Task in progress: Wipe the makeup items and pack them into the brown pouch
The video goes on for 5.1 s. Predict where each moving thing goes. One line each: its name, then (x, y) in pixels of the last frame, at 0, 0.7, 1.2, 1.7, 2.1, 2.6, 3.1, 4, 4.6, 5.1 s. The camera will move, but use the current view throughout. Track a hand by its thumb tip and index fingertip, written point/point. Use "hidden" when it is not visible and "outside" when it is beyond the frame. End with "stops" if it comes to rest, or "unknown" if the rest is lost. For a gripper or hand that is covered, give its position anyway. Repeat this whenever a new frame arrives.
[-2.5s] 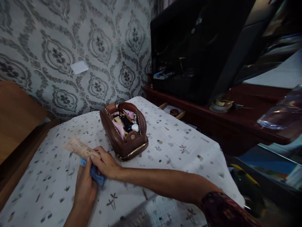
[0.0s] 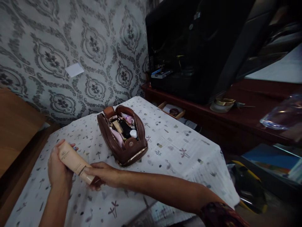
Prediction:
beige cosmetic tube: (77, 164) (90, 162) (94, 169) (105, 150) (127, 128) (138, 113) (127, 118) (116, 122) stops
blue wiping cloth: (75, 171) (78, 174) (72, 162) (86, 142) (96, 128) (101, 126) (101, 130) stops
left hand: (62, 145)/(65, 139) (84, 159)/(90, 155) (69, 142)/(74, 151) unknown
right hand: (80, 169)/(85, 178) (90, 175)/(91, 171) (102, 187)/(99, 175) (110, 173)/(110, 158) (136, 135)/(128, 132) (145, 121)/(139, 115) (130, 120)/(132, 116) (117, 128)/(117, 128) (121, 133)/(119, 130) (122, 132)/(120, 130)

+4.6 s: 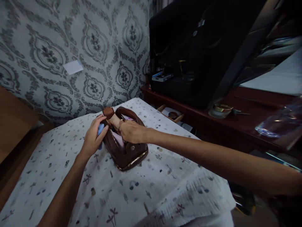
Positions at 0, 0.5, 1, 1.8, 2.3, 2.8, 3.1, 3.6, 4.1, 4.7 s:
beige cosmetic tube: (116, 122) (116, 122) (118, 123) (119, 126) (119, 126) (120, 130) (121, 132) (122, 135) (122, 126) (121, 115)
blue wiping cloth: (101, 131) (100, 132) (99, 131) (103, 148) (105, 150) (105, 152) (107, 153) (108, 154) stops
left hand: (107, 126)/(107, 118) (106, 126)/(107, 120) (105, 126)/(105, 121) (100, 126)/(99, 121) (103, 125)/(102, 119) (100, 126)/(99, 121) (100, 130)/(100, 125) (101, 132)/(100, 127) stops
right hand: (122, 136)/(120, 132) (123, 135)/(121, 133) (123, 129)/(118, 126) unknown

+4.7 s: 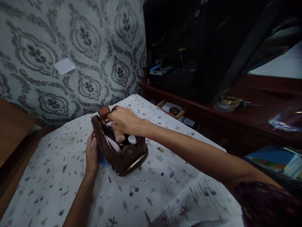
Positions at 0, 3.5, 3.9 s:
left hand: (95, 136)/(95, 129) (100, 130)/(96, 122) (98, 132)/(98, 123)
right hand: (115, 122)/(112, 122) (109, 137)/(109, 138) (111, 140)/(111, 139)

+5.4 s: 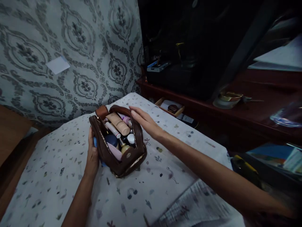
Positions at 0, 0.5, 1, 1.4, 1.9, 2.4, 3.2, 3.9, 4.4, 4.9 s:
beige cosmetic tube: (118, 124) (118, 124) (114, 124) (114, 124) (113, 123) (110, 109) (109, 121) (104, 117) hidden hidden
right hand: (129, 111)/(124, 106) (120, 136)/(120, 110) (120, 132)/(123, 128) (119, 133)/(118, 127) (119, 126)/(119, 122) (108, 95)/(109, 83) (99, 100)/(100, 104) (114, 137)/(107, 133) (107, 130)/(107, 130) (105, 126)/(104, 125)

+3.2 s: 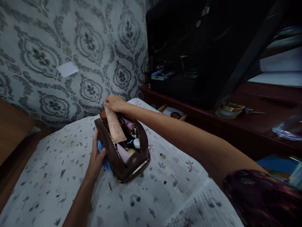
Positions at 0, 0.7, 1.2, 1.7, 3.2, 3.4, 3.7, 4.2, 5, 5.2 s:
beige cosmetic tube: (114, 125) (112, 120) hidden hidden (107, 136) stops
slim white cosmetic stick: hidden hidden hidden hidden (108, 114) (110, 114) (114, 119) (113, 123) (111, 132) (111, 132)
right hand: (106, 104)/(106, 107) (119, 141)/(112, 136) (113, 133)/(112, 133) (111, 129)/(110, 129) (108, 122)/(109, 126) (109, 121)/(111, 126) (115, 127)/(118, 122) (117, 142)/(114, 132) (114, 137)/(117, 141) (113, 154)/(120, 154)

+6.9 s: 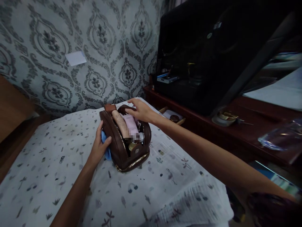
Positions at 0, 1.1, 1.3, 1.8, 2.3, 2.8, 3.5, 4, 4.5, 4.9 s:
blue wiping cloth: (106, 146) (102, 123) (114, 117) (107, 117) (100, 117) (106, 141) (99, 121) (98, 124) stops
left hand: (111, 136)/(103, 120) (109, 118)/(108, 115) (118, 115)/(122, 113) (119, 118)/(121, 116) (103, 113)/(103, 107) (102, 118)/(102, 112) (101, 116)/(102, 110) (103, 103)/(102, 103) (105, 103)/(105, 103) (108, 104)/(106, 105)
right hand: (127, 110)/(127, 104) (128, 141)/(126, 125) (129, 140)/(126, 125) (127, 139)/(125, 123) (123, 131)/(121, 117) (114, 119)/(115, 117) (109, 116)/(111, 118) (103, 114)/(113, 120) (105, 112)/(113, 118) (105, 112)/(112, 116)

